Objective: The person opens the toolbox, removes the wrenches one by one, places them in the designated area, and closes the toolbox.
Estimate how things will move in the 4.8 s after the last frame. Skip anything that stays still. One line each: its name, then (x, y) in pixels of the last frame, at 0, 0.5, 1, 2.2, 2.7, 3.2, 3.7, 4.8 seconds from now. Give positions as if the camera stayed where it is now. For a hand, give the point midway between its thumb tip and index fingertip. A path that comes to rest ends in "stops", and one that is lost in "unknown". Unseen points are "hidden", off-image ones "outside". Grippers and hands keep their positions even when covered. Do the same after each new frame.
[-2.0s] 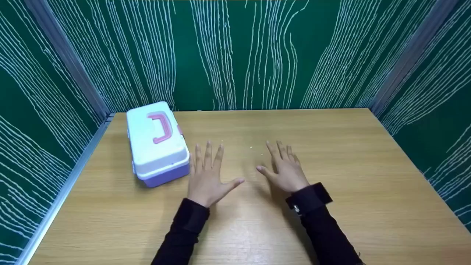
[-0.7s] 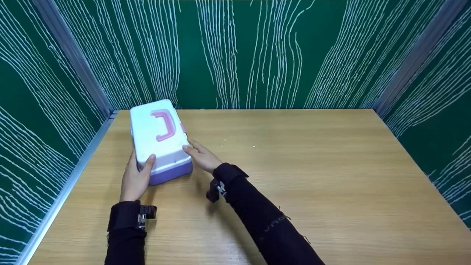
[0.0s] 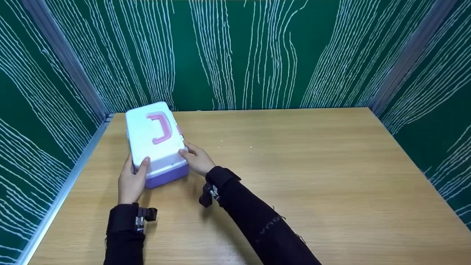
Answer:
purple toolbox with white lid and pink handle: (157, 144) (165, 145) (181, 146) (229, 154) (245, 157) (252, 159) stops
left hand: (148, 152) (158, 154) (174, 158) (221, 167) (235, 170) (244, 172) (248, 166) (280, 172)
right hand: (191, 143) (200, 145) (216, 149) (266, 165) (281, 171) (290, 176) (292, 167) (287, 149)

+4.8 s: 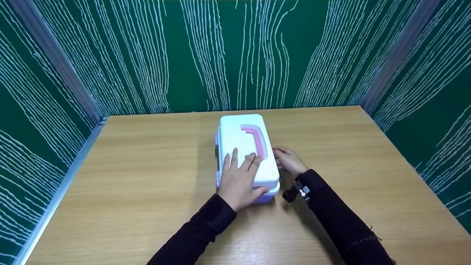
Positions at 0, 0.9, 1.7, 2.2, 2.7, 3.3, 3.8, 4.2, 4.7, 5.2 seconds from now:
right hand: (280, 148) (279, 150) (282, 145) (288, 144) (288, 153) (281, 158) (280, 157) (282, 150) stops

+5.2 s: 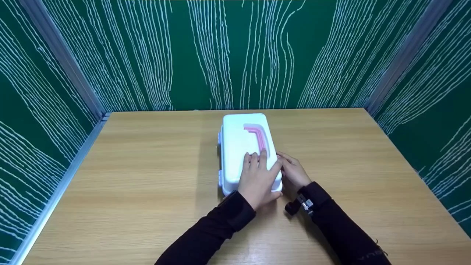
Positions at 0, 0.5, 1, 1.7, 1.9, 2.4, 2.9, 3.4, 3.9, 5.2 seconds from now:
purple toolbox with white lid and pink handle: (250, 158) (249, 157) (246, 155) (244, 154) (241, 154) (230, 156) (224, 157) (222, 159) stops
left hand: (289, 175) (288, 169) (278, 160) (253, 152) (234, 149) (198, 154) (178, 161) (174, 170) (176, 179) (161, 160)

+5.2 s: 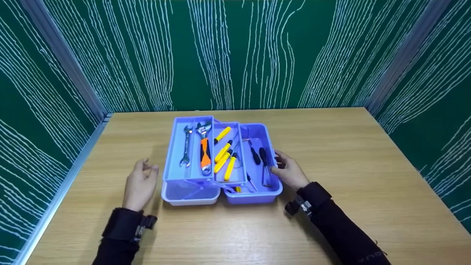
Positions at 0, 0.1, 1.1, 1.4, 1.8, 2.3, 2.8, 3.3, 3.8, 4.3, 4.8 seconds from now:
silver open-ended wrench: (186, 146) (186, 146) (186, 146) (186, 146) (187, 146) (185, 146) (181, 143) (177, 135) (216, 134) (249, 157) (257, 158)
left hand: (162, 160) (161, 155) (198, 137) (197, 140) (196, 143) (196, 142) (196, 140) (192, 129) (226, 134) (257, 160) (264, 167)
right hand: (281, 157) (281, 157) (281, 157) (281, 157) (281, 157) (281, 158) (280, 157) (282, 154) (275, 145) (257, 159) (264, 160)

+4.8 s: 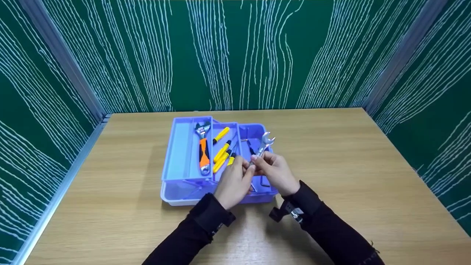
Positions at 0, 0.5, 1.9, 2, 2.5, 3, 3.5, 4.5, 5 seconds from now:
silver open-ended wrench: (255, 158) (283, 149) (305, 163) (305, 164) (304, 164) stops
left hand: (263, 167) (236, 156) (177, 154) (177, 155) (177, 154) (177, 155) (177, 154) (177, 155) (181, 148)
right hand: (262, 159) (288, 147) (313, 160) (312, 160) (313, 163) (312, 171) unknown

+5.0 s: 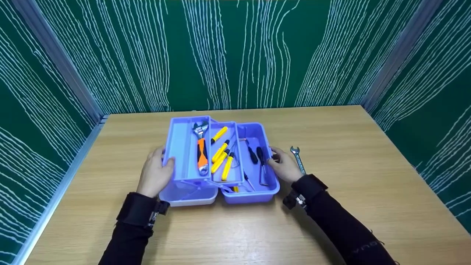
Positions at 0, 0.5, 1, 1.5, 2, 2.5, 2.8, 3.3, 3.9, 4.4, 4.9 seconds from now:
adjustable wrench with orange handle: (202, 149) (202, 149) (202, 149) (201, 148) (201, 149) (200, 147) (197, 142) (191, 141) (199, 134) (238, 144) (256, 159)
left hand: (179, 149) (206, 128) (218, 144) (214, 150) (213, 152) (214, 149) (212, 143) (210, 140) (215, 133) (246, 142) (264, 158)
right hand: (277, 152) (278, 152) (278, 153) (277, 152) (277, 153) (277, 153) (278, 152) (278, 153) (284, 144) (269, 147) (262, 158)

